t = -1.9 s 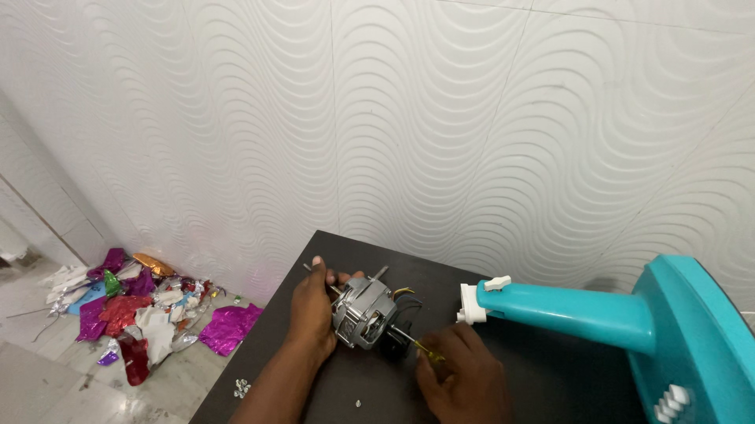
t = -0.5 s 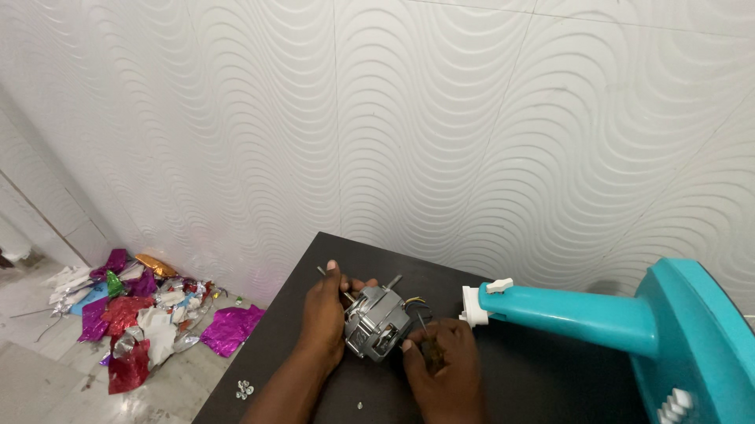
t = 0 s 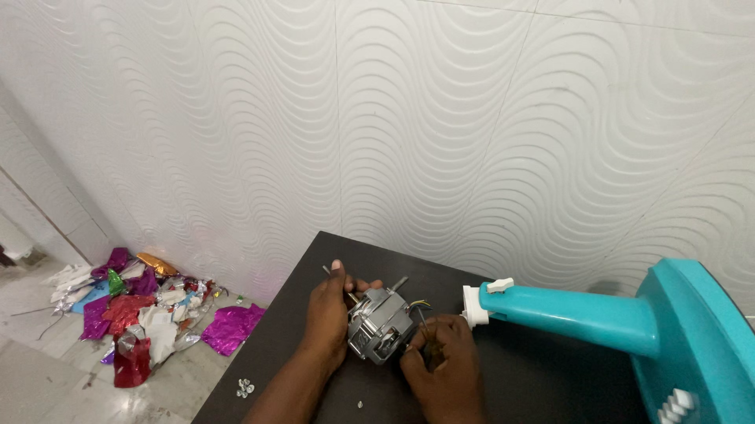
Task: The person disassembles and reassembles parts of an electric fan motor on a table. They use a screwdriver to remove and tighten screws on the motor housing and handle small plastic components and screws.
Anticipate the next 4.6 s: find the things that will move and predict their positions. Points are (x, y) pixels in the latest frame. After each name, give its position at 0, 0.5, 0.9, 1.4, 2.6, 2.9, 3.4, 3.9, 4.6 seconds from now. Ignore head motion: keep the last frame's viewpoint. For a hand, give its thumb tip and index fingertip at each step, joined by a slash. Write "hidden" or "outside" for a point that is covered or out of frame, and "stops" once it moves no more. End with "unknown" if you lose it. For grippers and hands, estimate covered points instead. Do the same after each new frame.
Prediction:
silver fan motor: (380, 325) (369, 313) (366, 309) (366, 309) (367, 310) (367, 311) (368, 311) (366, 311) (375, 317)
yellow-handled screwdriver: (432, 345) (429, 338) (428, 343) (430, 345) (415, 334) (413, 334) (414, 335) (410, 333) (429, 352)
left hand: (333, 261)/(350, 289) (315, 257)/(335, 279) (310, 256)/(330, 278) (311, 256)/(333, 277) (311, 257)/(331, 279) (312, 257)/(331, 279) (313, 257)/(333, 279) (312, 257)/(331, 279) (327, 259)/(345, 284)
right hand: (407, 355)/(415, 344) (429, 348)/(424, 307) (428, 358)/(424, 329) (432, 361)/(427, 331) (425, 350)/(414, 323) (429, 364)/(416, 323) (421, 358)/(414, 327) (431, 353)/(413, 325) (407, 339)/(412, 329)

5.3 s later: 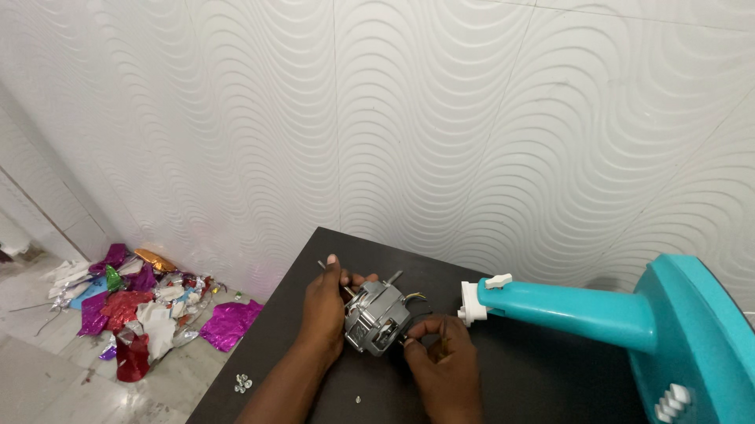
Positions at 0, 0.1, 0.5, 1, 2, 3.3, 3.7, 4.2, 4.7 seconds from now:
silver fan motor: (376, 318) (376, 318) (375, 317) (375, 316) (366, 310) (362, 307) stops
yellow-handled screwdriver: (439, 350) (440, 350) (439, 350) (437, 351) (423, 339) (446, 340) stops
left hand: (329, 255)/(346, 283) (329, 256)/(347, 283) (328, 256)/(346, 283) (327, 256)/(345, 282) (312, 255)/(332, 279) (308, 257)/(328, 278) stops
right hand: (407, 341)/(414, 333) (405, 341)/(417, 334) (403, 338)/(413, 331) (411, 349)/(421, 335) (430, 340)/(417, 331) (439, 326)/(434, 326) (435, 326)/(436, 329) (440, 321)/(437, 326) (433, 326)/(438, 328)

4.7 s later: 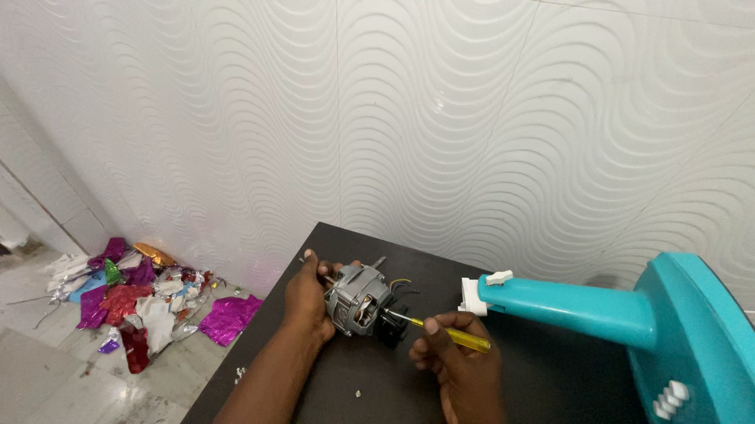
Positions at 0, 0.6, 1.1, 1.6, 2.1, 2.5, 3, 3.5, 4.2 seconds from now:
silver fan motor: (360, 302) (360, 301) (361, 302) (366, 307) (374, 312) (374, 312) (374, 311) (371, 309) (366, 306)
yellow-handled screwdriver: (442, 331) (439, 340) (442, 337) (472, 328) (432, 332) (433, 333) (429, 335) (411, 350) (412, 371)
left hand: (305, 252)/(324, 273) (305, 252)/(323, 272) (306, 253)/(325, 274) (312, 253)/(332, 275) (321, 251)/(339, 278) (321, 251)/(341, 278) (323, 252)/(343, 276) (322, 251)/(345, 271) (311, 258)/(321, 254)
right hand: (431, 321)/(437, 323) (423, 341)/(428, 326) (423, 337)/(427, 325) (451, 315)/(440, 329) (402, 336)/(410, 331) (403, 336)/(411, 333) (410, 344)/(415, 332) (407, 359)/(407, 326) (391, 352)/(396, 336)

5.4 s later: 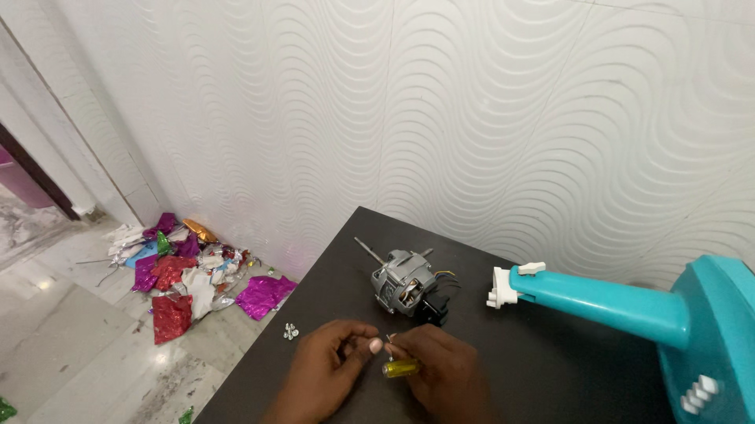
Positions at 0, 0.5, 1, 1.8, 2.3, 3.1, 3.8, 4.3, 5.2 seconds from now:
yellow-handled screwdriver: (403, 369) (398, 376) (392, 365) (404, 352) (392, 365) (397, 360) stops
small silver screw: (390, 358) (390, 358) (390, 358) (390, 358) (383, 358) (371, 358) (313, 350) (306, 348) hidden
small silver screw: (390, 338) (384, 346) (370, 351) (347, 358) (359, 356) hidden hidden hidden hidden
left hand: (375, 344)/(372, 333) (376, 351)/(381, 352) (348, 367)/(340, 356) (369, 381)/(346, 343) (363, 363)/(365, 334) (365, 358)/(365, 350) (313, 354)/(308, 342) (311, 351)/(278, 354) (300, 336)/(269, 358)
right hand: (395, 354)/(397, 342) (386, 362)/(390, 350) (391, 383)/(385, 336) (399, 362)/(393, 325) (392, 370)/(386, 334) (398, 370)/(387, 324) (398, 369)/(385, 328) (398, 367)/(385, 327) (396, 366)/(390, 331)

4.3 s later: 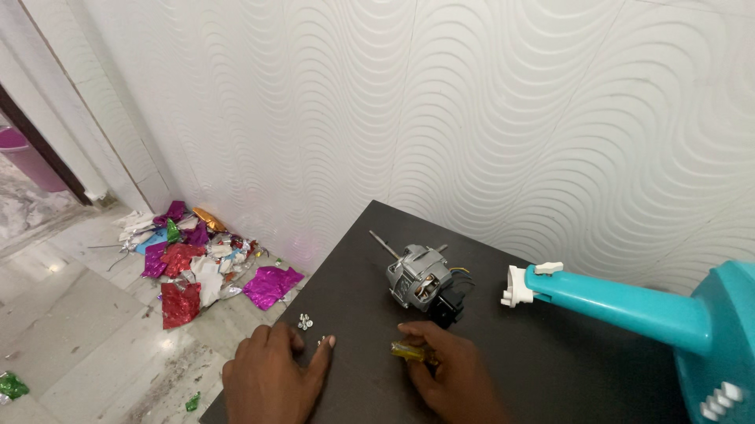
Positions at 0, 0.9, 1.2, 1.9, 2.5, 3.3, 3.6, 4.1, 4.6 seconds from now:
silver fan motor: (419, 278) (419, 278) (419, 278) (419, 278) (424, 279) (451, 274) (445, 273) stops
yellow-handled screwdriver: (410, 351) (412, 351) (413, 351) (487, 333) (468, 327) (523, 320) (512, 317) (500, 317) (501, 315)
left hand: (327, 343)/(293, 345) (316, 328)/(284, 349) (322, 327)/(288, 343) (411, 315)/(383, 254) (411, 311)/(405, 250) (454, 281)/(442, 242) (445, 271)/(429, 238) (448, 274)/(430, 242) (446, 310)/(428, 234)
right hand: (413, 363)/(401, 323) (412, 362)/(406, 327) (410, 360)/(404, 326) (460, 325)/(479, 306) (444, 321)/(458, 295) (487, 308)/(483, 296) (485, 309)/(474, 302) (484, 313)/(468, 311) (487, 303)/(477, 312)

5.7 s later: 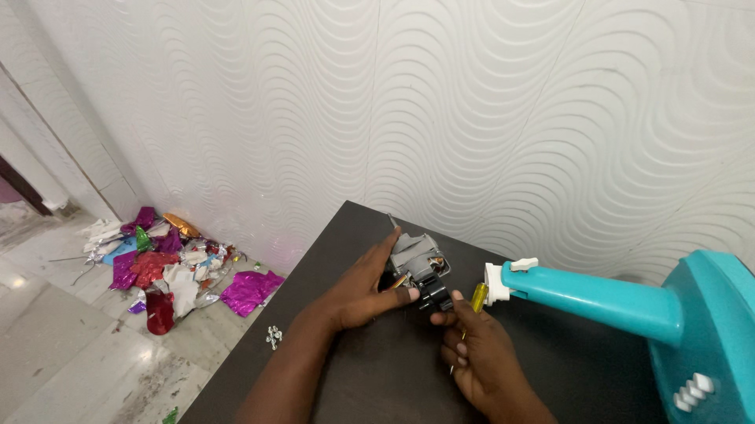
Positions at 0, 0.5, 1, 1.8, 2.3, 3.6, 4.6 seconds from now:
yellow-handled screwdriver: (474, 307) (472, 309) (479, 319) (461, 317) (455, 312) (455, 312) (445, 304)
left hand: (417, 297)/(395, 225) (395, 281)/(397, 223) (393, 270)/(392, 227) (394, 269)/(390, 230) (395, 273)/(390, 229) (411, 267)/(390, 230) (412, 269)/(391, 232)
right hand: (459, 296)/(454, 311) (460, 294)/(453, 307) (479, 298)/(456, 305) (442, 310)/(455, 302) (441, 311)/(452, 298) stops

